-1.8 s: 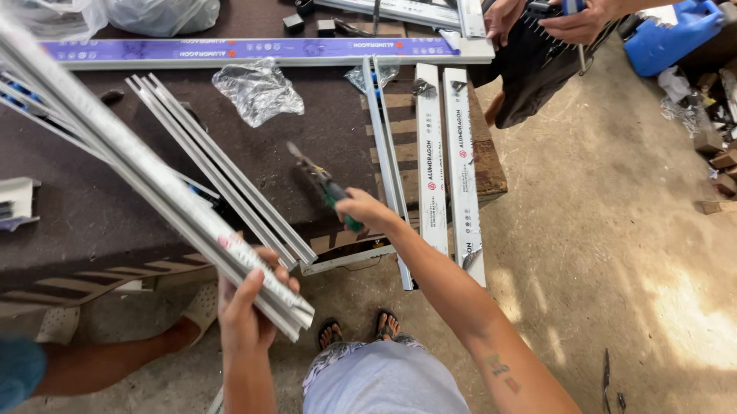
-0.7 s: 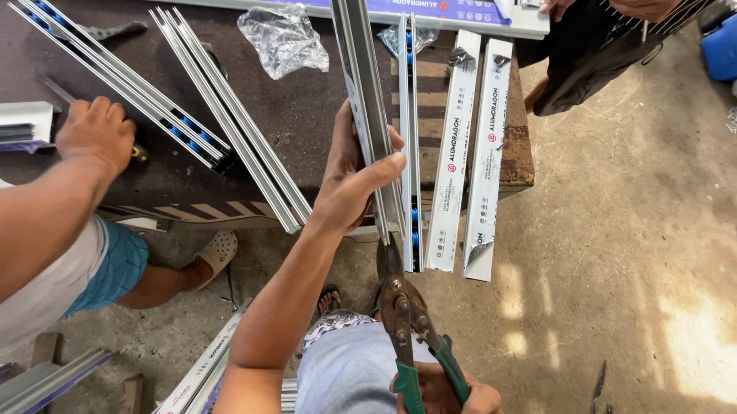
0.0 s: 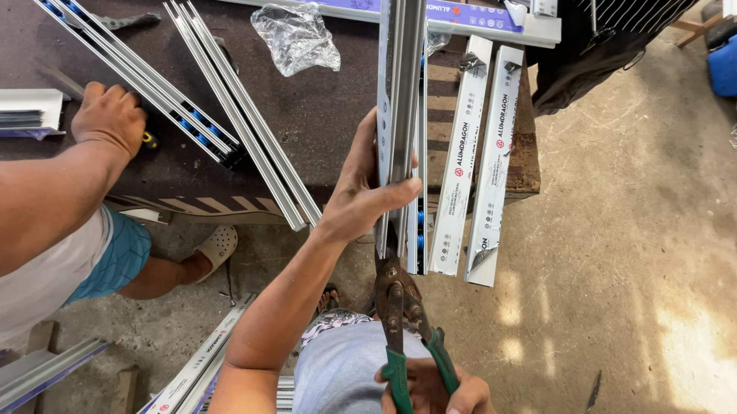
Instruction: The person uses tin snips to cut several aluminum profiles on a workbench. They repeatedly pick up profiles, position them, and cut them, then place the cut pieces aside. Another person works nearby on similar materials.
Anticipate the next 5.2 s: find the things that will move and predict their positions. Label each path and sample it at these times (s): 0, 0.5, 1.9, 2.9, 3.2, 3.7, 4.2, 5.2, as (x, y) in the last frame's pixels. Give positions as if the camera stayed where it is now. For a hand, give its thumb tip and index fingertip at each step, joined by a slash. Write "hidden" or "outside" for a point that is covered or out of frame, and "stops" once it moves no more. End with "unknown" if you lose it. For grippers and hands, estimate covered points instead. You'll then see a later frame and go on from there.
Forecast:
green-handled tin snips: (405, 322) (396, 323) (405, 320) (630, 338) (491, 308) (432, 270) (424, 249) (425, 312)
aluminum profile with white label film: (400, 103) (407, 105) (406, 80) (449, 243) (405, 225) (391, 214) (371, 176) (389, 95)
left hand: (417, 185)/(393, 100) (417, 192)/(391, 106) (426, 146)/(402, 66) (425, 232)/(466, 238) (399, 218)/(414, 230) (376, 199)/(390, 168) (399, 261)/(390, 245) (417, 156)/(391, 124)
right hand: (461, 406)/(390, 377) (434, 411)/(385, 397) outside/(377, 376) (600, 372)/(568, 335) (466, 372)/(461, 322) (411, 345)/(422, 296) (400, 299)/(405, 269) (471, 400)/(399, 361)

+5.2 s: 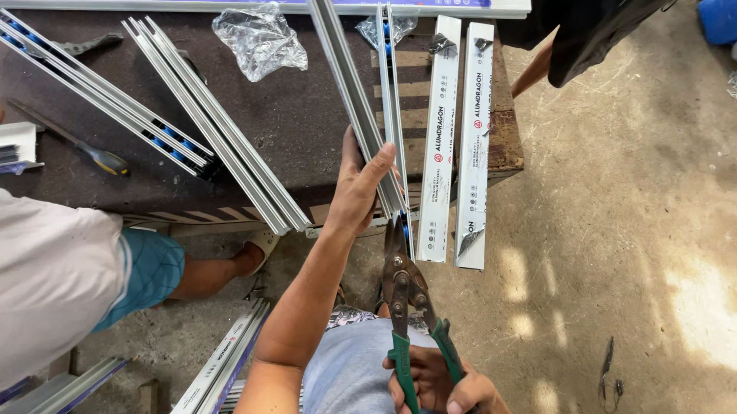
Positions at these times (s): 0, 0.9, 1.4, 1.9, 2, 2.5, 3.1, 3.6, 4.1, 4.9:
green-handled tin snips: (411, 313) (391, 316) (385, 316) (387, 310) (386, 310) (391, 309) (393, 304) (394, 303) (387, 309) (383, 308)
aluminum profile with white label film: (354, 92) (381, 99) (346, 94) (344, 94) (343, 96) (334, 101) (342, 101) (340, 101) (345, 104) (359, 102)
left hand: (387, 153)/(363, 122) (394, 195)/(367, 122) (372, 157)/(345, 101) (371, 154)/(343, 106) (370, 153)/(343, 105) (367, 149)/(336, 104) (375, 161)/(338, 103) (376, 164)/(339, 106) (378, 168)/(343, 110) (387, 173)/(356, 112)
right hand: (461, 402)/(389, 364) (428, 402)/(377, 375) (438, 412)/(358, 369) (442, 403)/(364, 363) (445, 404)/(364, 363) (458, 400)/(372, 367) (462, 387)/(378, 364) (456, 388)/(383, 364) (443, 399)/(364, 361) (439, 401)/(360, 363)

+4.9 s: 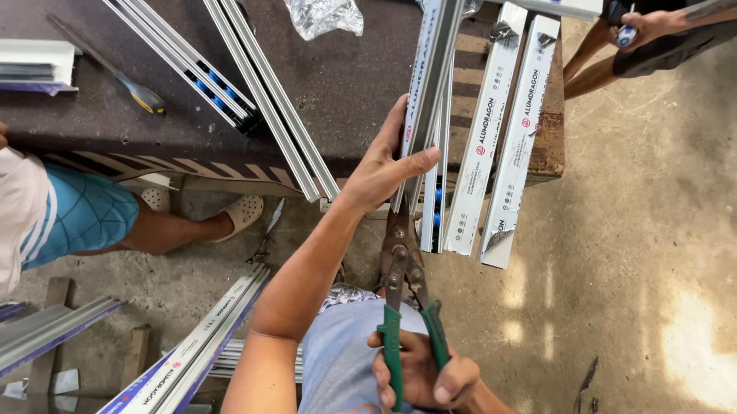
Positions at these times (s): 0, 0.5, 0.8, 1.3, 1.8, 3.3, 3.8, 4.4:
green-handled tin snips: (404, 293) (414, 295) (415, 296) (431, 281) (488, 286) (458, 293) (347, 126) (349, 126)
aluminum profile with white label film: (430, 78) (418, 80) (417, 78) (377, 59) (361, 118) (417, 118) stops
left hand: (434, 159)/(408, 93) (427, 160)/(401, 92) (423, 151)/(402, 86) (405, 123)/(374, 93) (402, 201)/(387, 184) (444, 275)/(447, 264) (351, 123)/(345, 124) (471, 237)/(468, 198)
right hand: (448, 394)/(374, 343) (462, 388)/(395, 353) (452, 389)/(394, 356) (471, 379)/(402, 328) (487, 347)/(439, 316) (446, 357)/(439, 319) (489, 240)/(495, 232) (495, 228)/(494, 218)

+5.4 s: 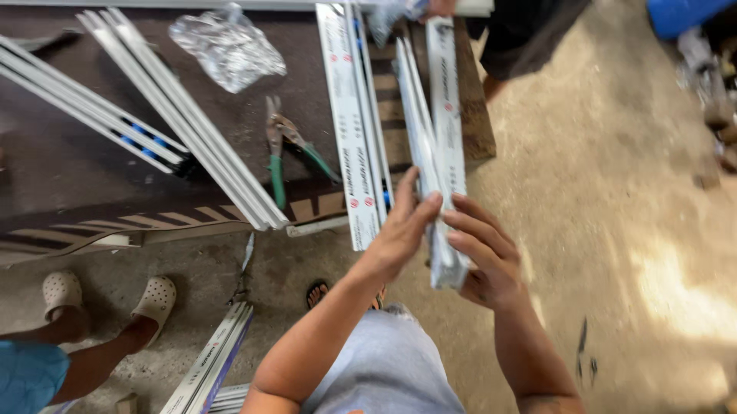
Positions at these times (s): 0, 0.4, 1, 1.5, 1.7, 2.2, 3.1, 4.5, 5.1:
aluminum profile with torn white label film: (428, 167) (418, 170) (298, 163) (302, 176) (305, 177) (308, 179) (421, 219) (335, 170) (312, 224)
left hand: (437, 197)/(419, 166) (427, 312)/(417, 257) (352, 272)/(343, 211) (350, 297)/(334, 255) (352, 292)/(330, 259) (302, 259)/(272, 181) (135, 142)/(176, 101) (391, 302)/(368, 215) (304, 270)/(351, 246)
right hand: (434, 264)/(459, 232) (476, 312)/(531, 270) (350, 245)/(346, 188) (353, 282)/(354, 233) (354, 277)/(365, 233) (354, 279)/(349, 235) (558, 224)/(568, 196) (366, 262)/(378, 205) (357, 341)/(351, 346)

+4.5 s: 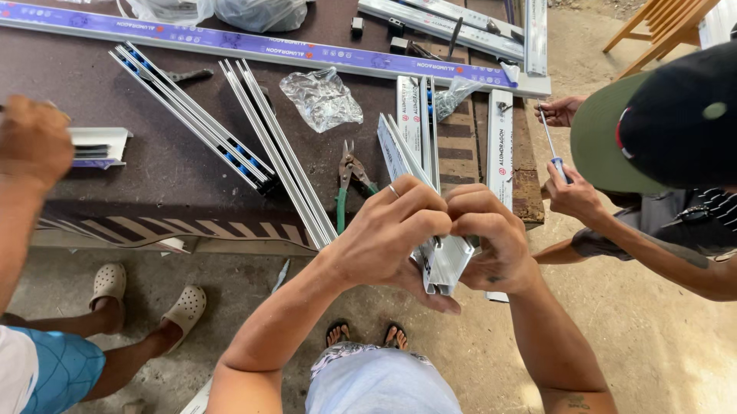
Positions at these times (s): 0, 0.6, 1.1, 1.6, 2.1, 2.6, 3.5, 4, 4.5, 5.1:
green-handled tin snips: (351, 182) (351, 182) (350, 180) (366, 171) (385, 302) (393, 301) (386, 301) (383, 304) (384, 297) (387, 298)
aluminum profile with torn white label film: (417, 195) (387, 240) (279, 171) (262, 142) (296, 118) (328, 121) (339, 122) (325, 116) (327, 121) (327, 125)
left hand: (450, 312)/(446, 231) (374, 276)/(408, 267) (331, 262)/(313, 218) (306, 197)/(290, 169) (336, 154)/(303, 115) (371, 168)/(333, 115) (383, 177)/(344, 119) (361, 146)/(319, 93) (363, 158)/(321, 100) (362, 161)/(321, 104)
right hand: (434, 273)/(453, 225) (409, 349)/(408, 348) (344, 208)/(379, 175) (365, 195)/(373, 178) (416, 393)/(379, 348) (430, 398)/(367, 347) (414, 409)/(369, 376) outside/(354, 365) (425, 410)/(355, 361) (424, 412)/(354, 361)

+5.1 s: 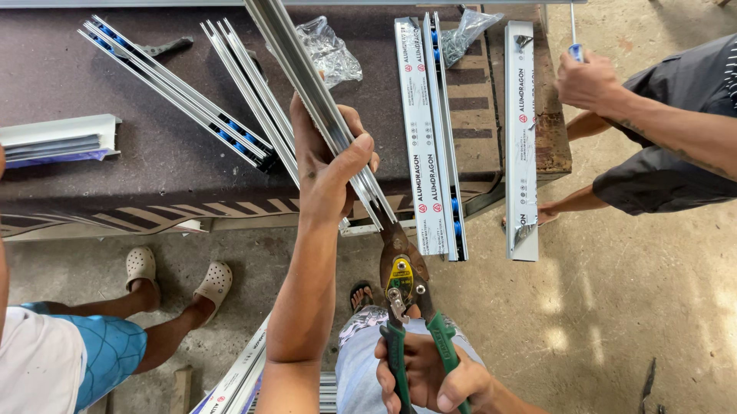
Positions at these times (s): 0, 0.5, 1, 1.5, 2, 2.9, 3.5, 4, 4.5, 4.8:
green-handled tin snips: (408, 304) (410, 304) (422, 303) (463, 271) (532, 251) (455, 248) (446, 285) (421, 301) (420, 299) (416, 305)
aluminum profile with torn white label film: (322, 101) (332, 104) (321, 98) (329, 84) (410, 173) (374, 175) (323, 115) (324, 111) (323, 110) (328, 113)
left hand: (368, 140)/(313, 75) (377, 145)/(323, 75) (356, 124)/(317, 63) (367, 98)/(350, 31) (407, 185)/(428, 179) (401, 235)/(385, 212) (364, 165)/(356, 156) (364, 140)/(321, 105) (383, 169)/(324, 116) (381, 168)/(323, 113)
right hand: (455, 403)/(378, 352) (431, 393)/(391, 363) (439, 394)/(390, 333) (455, 347)/(432, 289) (546, 300)/(489, 262) (431, 296)/(431, 264) (446, 361)/(422, 301) (458, 382)/(394, 337) (465, 383)/(391, 347) (455, 390)/(386, 352)

